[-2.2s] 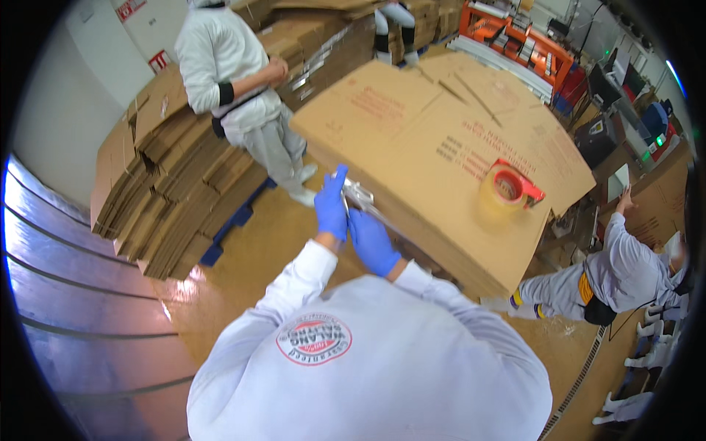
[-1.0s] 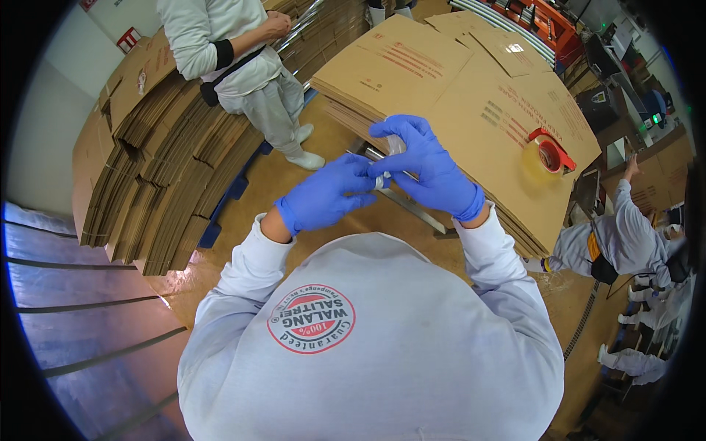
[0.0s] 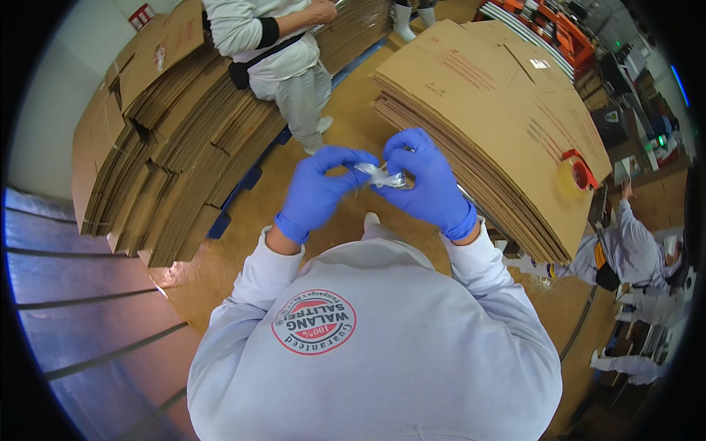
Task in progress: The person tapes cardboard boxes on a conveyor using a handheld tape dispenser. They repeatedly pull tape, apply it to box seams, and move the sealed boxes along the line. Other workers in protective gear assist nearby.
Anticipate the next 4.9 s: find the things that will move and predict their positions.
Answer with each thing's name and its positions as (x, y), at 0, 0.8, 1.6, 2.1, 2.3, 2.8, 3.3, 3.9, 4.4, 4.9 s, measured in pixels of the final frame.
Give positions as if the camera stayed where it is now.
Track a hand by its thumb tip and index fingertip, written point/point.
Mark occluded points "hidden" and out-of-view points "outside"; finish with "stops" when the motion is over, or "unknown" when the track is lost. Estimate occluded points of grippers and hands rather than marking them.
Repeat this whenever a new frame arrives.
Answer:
white plastic twine bundle: (378, 175) (273, 133) (142, 62) (149, 53) (149, 53) hidden hidden hidden hidden hidden
red tape dispenser with clear tape: (576, 174) (576, 174) (576, 174) (576, 174) (576, 174) (576, 174) (576, 174) (589, 179) (598, 175) (606, 188)
flattened printed cardboard box: (502, 119) (502, 119) (502, 119) (502, 119) (502, 119) (502, 119) (502, 119) (509, 131) (511, 141) (528, 141)
left hand: (360, 174)/(363, 152) (260, 138)/(262, 128) (147, 68)/(134, 77) (276, 128)/(274, 101) (349, 146)/(362, 118) (515, 145)/(534, 128) (563, 101)/(569, 92) (473, 43)/(460, 28) (490, 64)/(485, 52) (551, 72)/(539, 46)
right hand: (378, 187)/(391, 170) (331, 124)/(328, 100) (311, 142)/(309, 131) (331, 200)/(335, 201) (354, 199)/(357, 202) (462, 306)/(460, 308) (599, 179)/(599, 177) (597, 172)/(600, 168) (610, 171)/(613, 166) (610, 175)/(622, 171)

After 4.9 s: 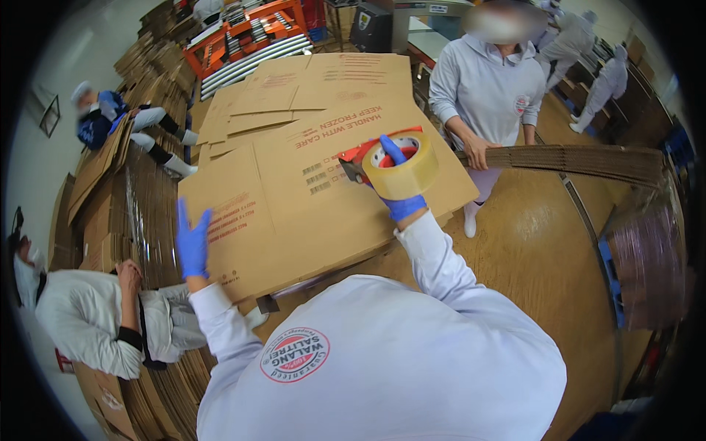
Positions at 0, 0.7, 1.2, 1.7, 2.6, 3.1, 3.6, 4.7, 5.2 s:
red tape dispenser with clear tape: (392, 163) (391, 207) (291, 249) (186, 236) (187, 245) (184, 299) (380, 350) (354, 205) (190, 218)
flattened printed cardboard box: (309, 196) (308, 194) (308, 194) (308, 194) (299, 202) (291, 206) (309, 207) (286, 196) (262, 204)
left hand: (206, 216)/(183, 201) (350, 212)/(324, 184) (239, 249)/(242, 220) (217, 305)/(188, 272) (227, 300)/(197, 265) (243, 306)/(214, 265) (354, 283)/(362, 258) (234, 280)/(208, 248) (229, 293)/(199, 255)
right hand: (367, 168)/(376, 141) (395, 179)/(364, 175) (295, 227)/(280, 217) (196, 215)/(194, 200) (201, 243)/(202, 240) (218, 282)/(220, 274) (429, 297)/(375, 267) (341, 210)/(358, 178) (198, 199)/(197, 188)

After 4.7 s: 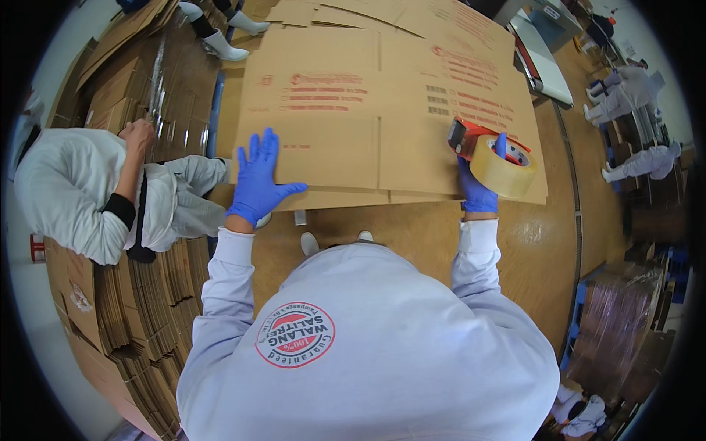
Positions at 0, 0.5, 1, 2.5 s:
red tape dispenser with clear tape: (496, 158) (298, 91) (294, 164) (298, 94)
flattened printed cardboard box: (386, 110) (373, 108) hidden (309, 12)
flattened printed cardboard box: (375, 197) hidden hidden (358, 116)
left hand: (307, 187)/(286, 137) (293, 201)/(262, 142) unknown
right hand: (456, 151)/(493, 131) (292, 72)/(293, 59) (283, 140)/(288, 128) (286, 82)/(288, 75)

